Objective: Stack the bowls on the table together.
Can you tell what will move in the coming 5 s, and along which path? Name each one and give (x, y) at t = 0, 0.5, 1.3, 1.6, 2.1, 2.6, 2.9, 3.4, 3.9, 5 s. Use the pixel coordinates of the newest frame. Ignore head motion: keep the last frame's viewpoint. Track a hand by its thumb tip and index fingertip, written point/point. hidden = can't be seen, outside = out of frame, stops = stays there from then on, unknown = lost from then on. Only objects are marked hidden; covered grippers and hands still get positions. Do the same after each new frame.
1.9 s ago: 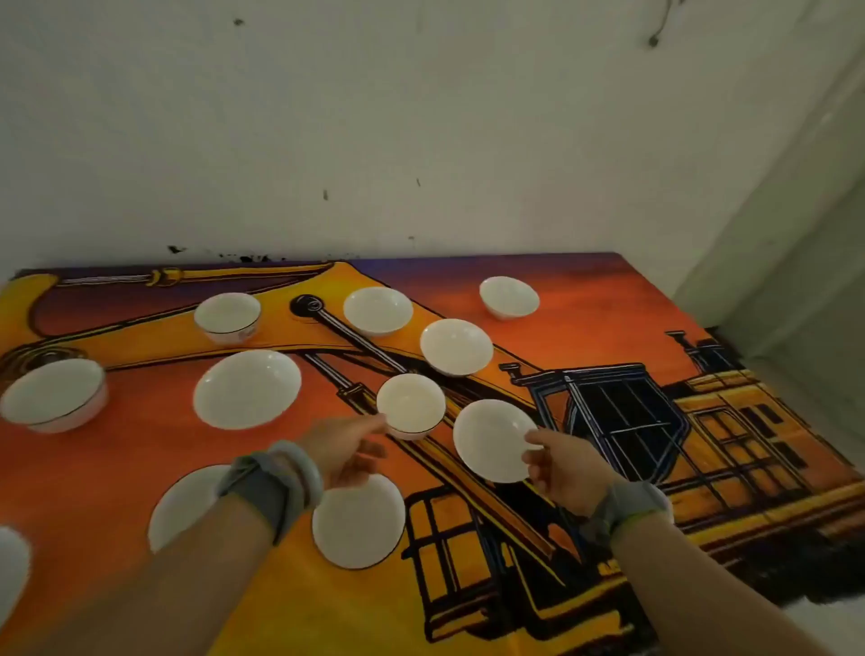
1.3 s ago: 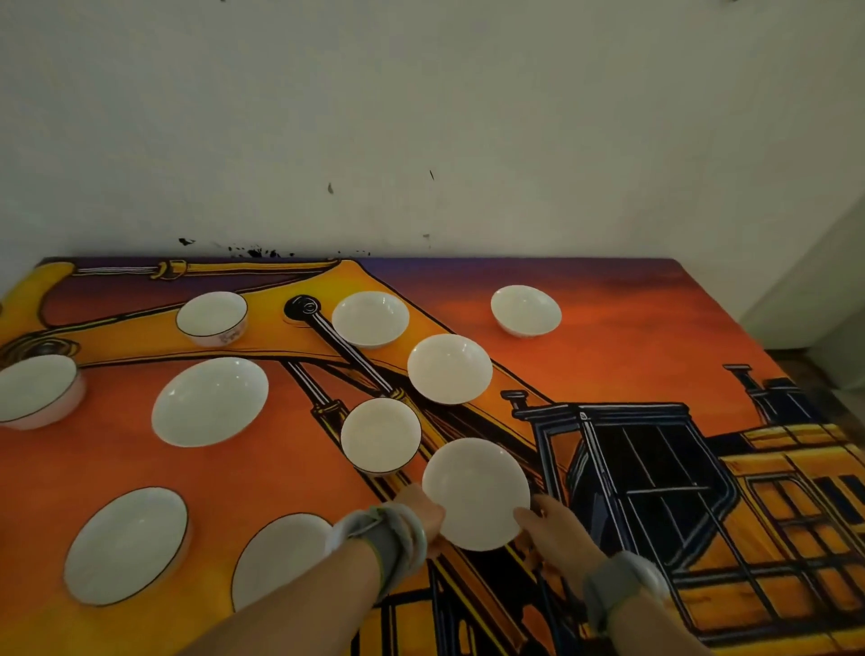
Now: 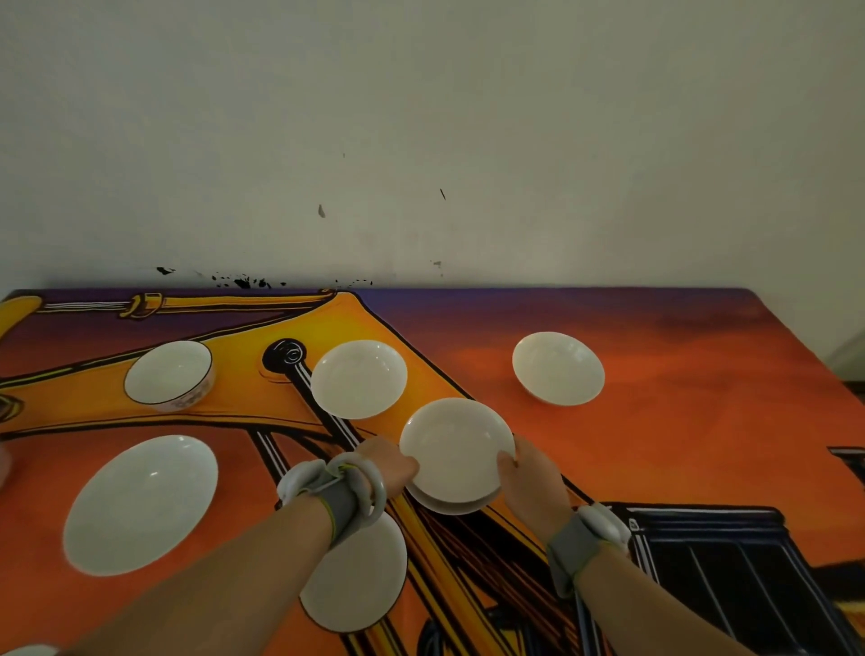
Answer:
white shallow bowl: (457, 449) (456, 453) (453, 503) stops
white shallow bowl: (558, 368) (558, 368) (559, 364) (555, 362) (461, 436) (459, 445) (459, 441) (453, 460) (453, 460) (451, 494)
white shallow bowl: (358, 379) (358, 379) (358, 379) (358, 379) (358, 379) (358, 379) (358, 379) (359, 378) (452, 410) (454, 444)
left hand: (409, 462)/(397, 477) (412, 467)/(398, 481) (412, 416)/(399, 441) (393, 412)/(390, 437) (400, 435)/(405, 451) (404, 443)/(409, 416) (401, 434)/(403, 441) (345, 418)/(359, 425) (391, 415)/(388, 450) (410, 447)/(397, 446)
right hand: (504, 452)/(499, 445) (502, 455)/(497, 448) (576, 397)/(566, 409) (576, 405)/(558, 407) (510, 440)/(486, 420) (508, 449)/(485, 422) (508, 452)/(487, 425) (513, 435)/(521, 409) (501, 386)/(488, 393) (497, 434)/(487, 430)

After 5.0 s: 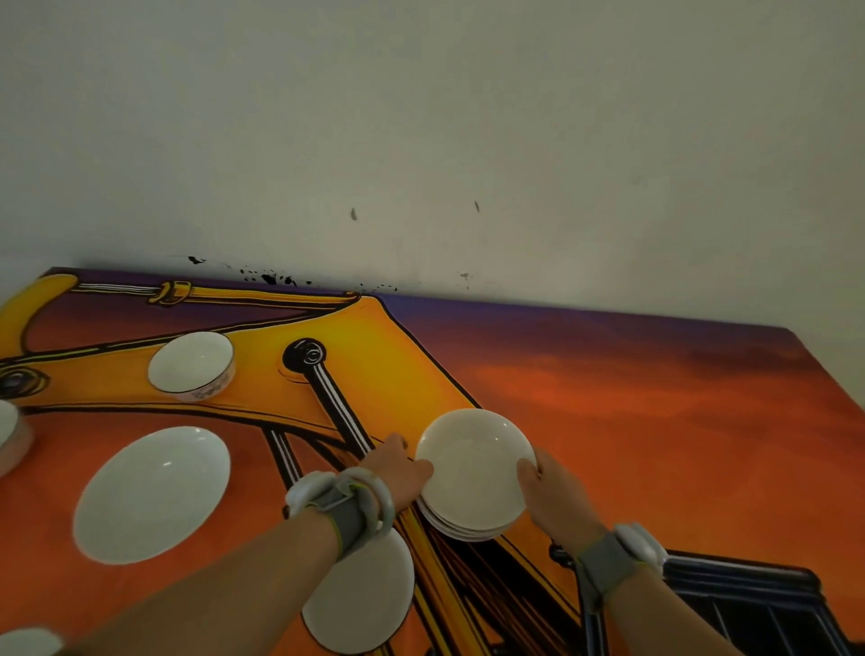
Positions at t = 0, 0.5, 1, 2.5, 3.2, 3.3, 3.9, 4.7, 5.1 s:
white shallow bowl: (470, 529) (451, 516) (201, 537) (101, 553) hidden hidden hidden hidden hidden
white shallow bowl: (470, 537) (450, 523) (207, 542) (98, 562) hidden hidden hidden hidden hidden
white shallow bowl: (472, 523) (436, 523) (131, 559) (105, 544) hidden hidden hidden hidden hidden
white shallow bowl: (474, 468) (448, 456) (165, 465) (7, 528) (7, 528) (7, 528) (7, 528) hidden hidden
white shallow bowl: (151, 494) (151, 494) (151, 494) (151, 494) (151, 494) (151, 494) (151, 494) (151, 494) (159, 547)
white shallow bowl: hidden outside outside outside outside outside (86, 454) (168, 467) (185, 465)
right hand: (521, 462)/(509, 456) (480, 473)/(484, 463) (254, 461)/(248, 435) (137, 510)/(213, 467) outside outside (90, 492)/(129, 423) (188, 483)/(197, 468) (178, 484)/(215, 450)

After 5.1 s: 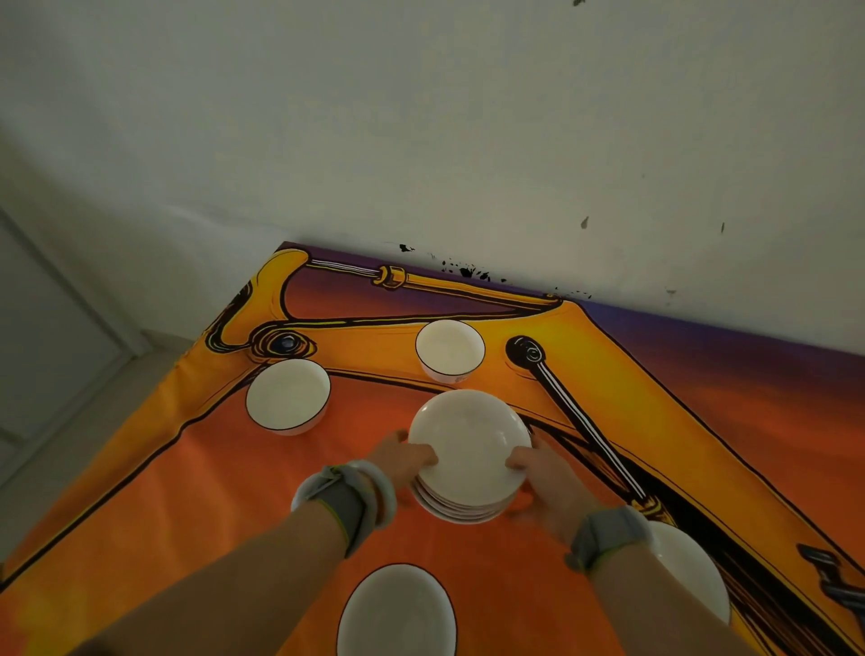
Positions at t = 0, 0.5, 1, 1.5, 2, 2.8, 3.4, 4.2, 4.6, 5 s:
white shallow bowl: (462, 517) (443, 535) (157, 590) (105, 573) (71, 584) hidden hidden hidden hidden hidden
white shallow bowl: (469, 446) (448, 454) (171, 495) (134, 486) (118, 472) stops
dark-rimmed white bowl: outside outside outside outside outside outside (682, 618) (660, 578) (654, 587) (619, 593)
left hand: (434, 456)/(415, 435) (400, 483)/(398, 458) (92, 549)/(109, 517) (48, 536)/(61, 494) (60, 568)/(99, 568) outside (645, 613)/(647, 585) (636, 571)/(620, 540) (625, 579)/(617, 556) (583, 593)/(587, 569)
right hand: (508, 467)/(510, 438) (470, 482)/(465, 462) (189, 522)/(198, 490) (146, 507)/(157, 482) (160, 518)/(206, 501) outside outside (746, 603)/(715, 578) (734, 614)/(705, 589) (696, 624)/(674, 622)

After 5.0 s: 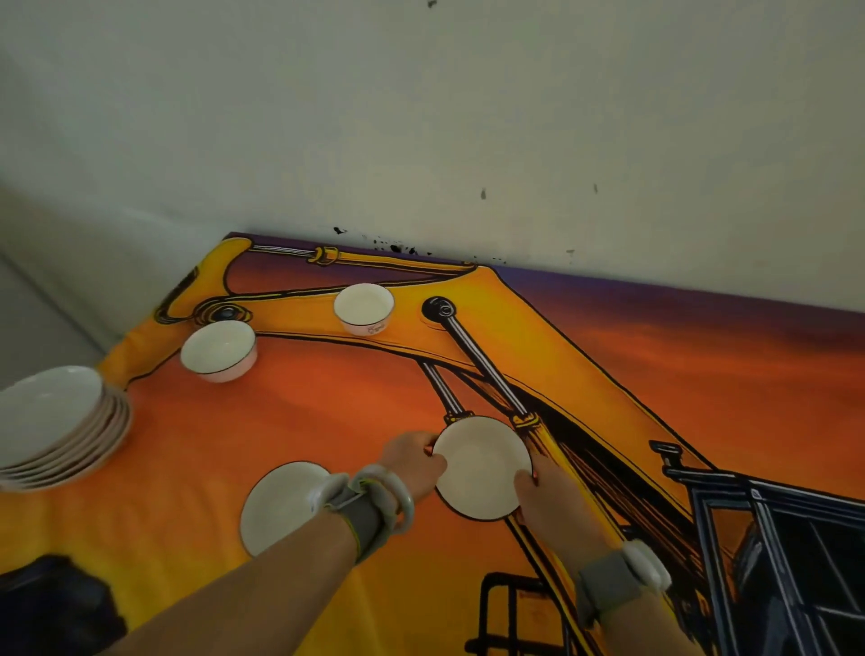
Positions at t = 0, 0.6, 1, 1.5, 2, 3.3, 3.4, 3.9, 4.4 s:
dark-rimmed white bowl: (481, 468) (334, 474) (345, 489) (353, 497) (356, 515) stops
dark-rimmed white bowl: hidden (295, 536) (294, 550) (290, 551) hidden hidden hidden hidden (247, 560)
dark-rimmed white bowl: (219, 350) (219, 350) (219, 350) (219, 350) (225, 346) (371, 301) (371, 304) (347, 321) (272, 453)
dark-rimmed white bowl: (364, 308) (364, 308) (364, 308) (364, 308) (364, 308) (364, 308) (364, 308) (345, 353) (267, 506)
left hand: (434, 456)/(447, 446) (243, 484)/(257, 463) (247, 500)/(259, 484) (260, 473)/(257, 469) (222, 359)/(231, 372) (346, 312)/(347, 315) (346, 311)/(348, 313) (317, 337)/(327, 335) (233, 469)/(240, 473)
right hand: (522, 472)/(512, 477) (336, 479)/(332, 487) (333, 495)/(329, 495) (320, 480)/(337, 470) (307, 378)/(321, 373) (395, 307)/(396, 315) (394, 311)/(396, 318) (373, 343)/(366, 347) (311, 478)/(301, 482)

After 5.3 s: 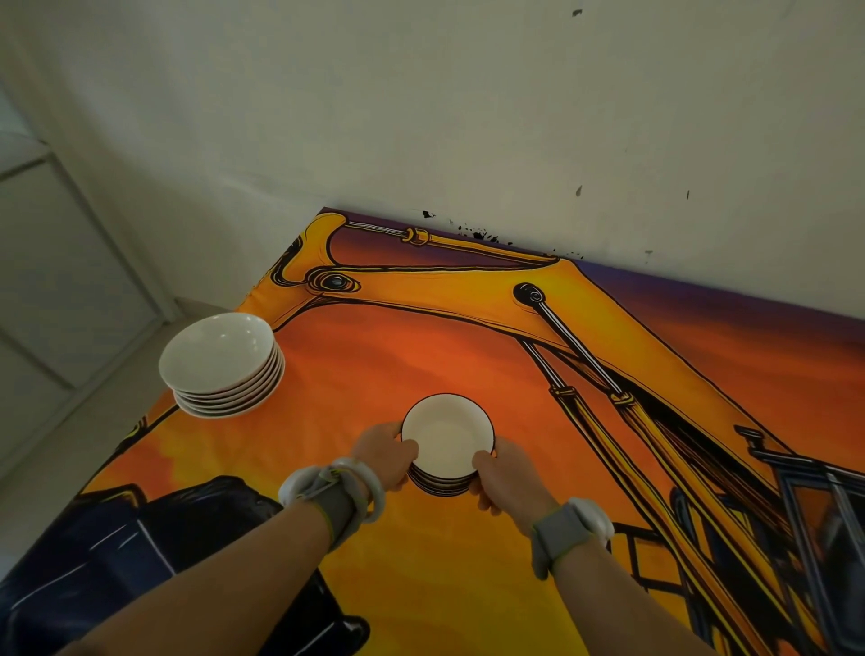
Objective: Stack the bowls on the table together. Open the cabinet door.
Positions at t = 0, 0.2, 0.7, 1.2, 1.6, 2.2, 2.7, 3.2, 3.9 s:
dark-rimmed white bowl: (442, 492) (442, 492) (437, 494) (257, 511) (184, 512) (175, 513) (131, 550) (131, 550) hidden
dark-rimmed white bowl: (447, 436) (447, 439) (432, 442) (240, 457) (156, 460) (143, 461) (83, 501) (83, 501) hidden
left hand: (405, 451)/(419, 444) (410, 446)/(408, 424) (402, 457)/(414, 445) (195, 485)/(212, 457) (117, 496)/(130, 473) (108, 484)/(115, 478) outside/(1, 589) outside outside
right hand: (480, 456)/(467, 444) (474, 454)/(471, 439) (454, 470)/(449, 440) (267, 479)/(267, 449) (192, 476)/(201, 449) (180, 463)/(228, 446) (235, 543)/(222, 555) outside outside

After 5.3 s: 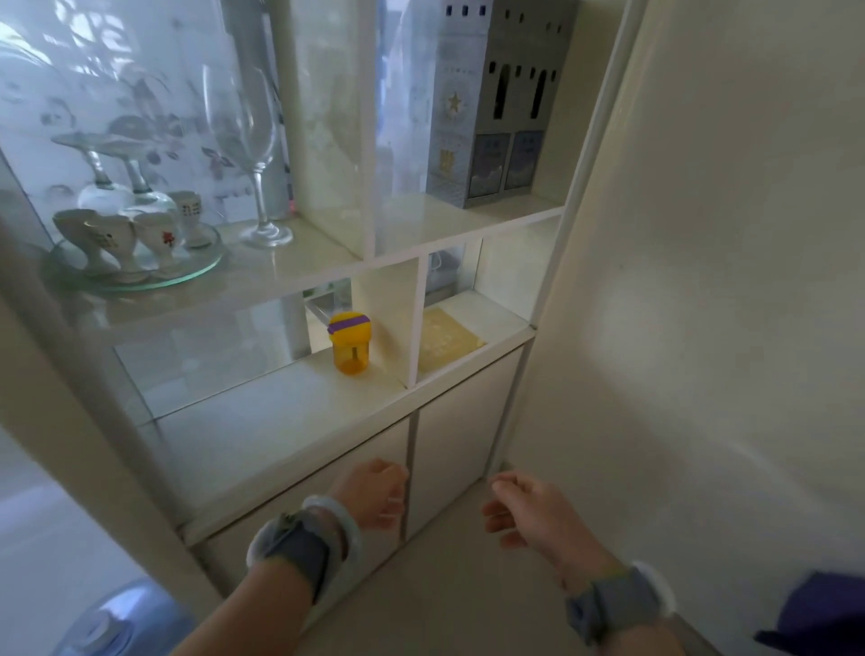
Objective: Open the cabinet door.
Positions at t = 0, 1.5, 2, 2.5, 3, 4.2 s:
white cabinet door: (459, 440) (473, 407) (487, 415) (530, 439) (568, 428) (584, 454)
white cabinet door: (318, 500) (318, 500) (300, 541) (323, 541) (354, 513) (326, 597)
left hand: (401, 474)/(402, 484) (430, 441)/(422, 420) (436, 457)/(428, 434) (464, 499)/(454, 472) (469, 488)/(460, 480) outside/(472, 647)
right hand: (496, 486)/(485, 493) (414, 401)/(428, 424) (457, 426)/(480, 445) (558, 453)/(589, 482) (655, 434)/(659, 454) (472, 594)/(460, 601)

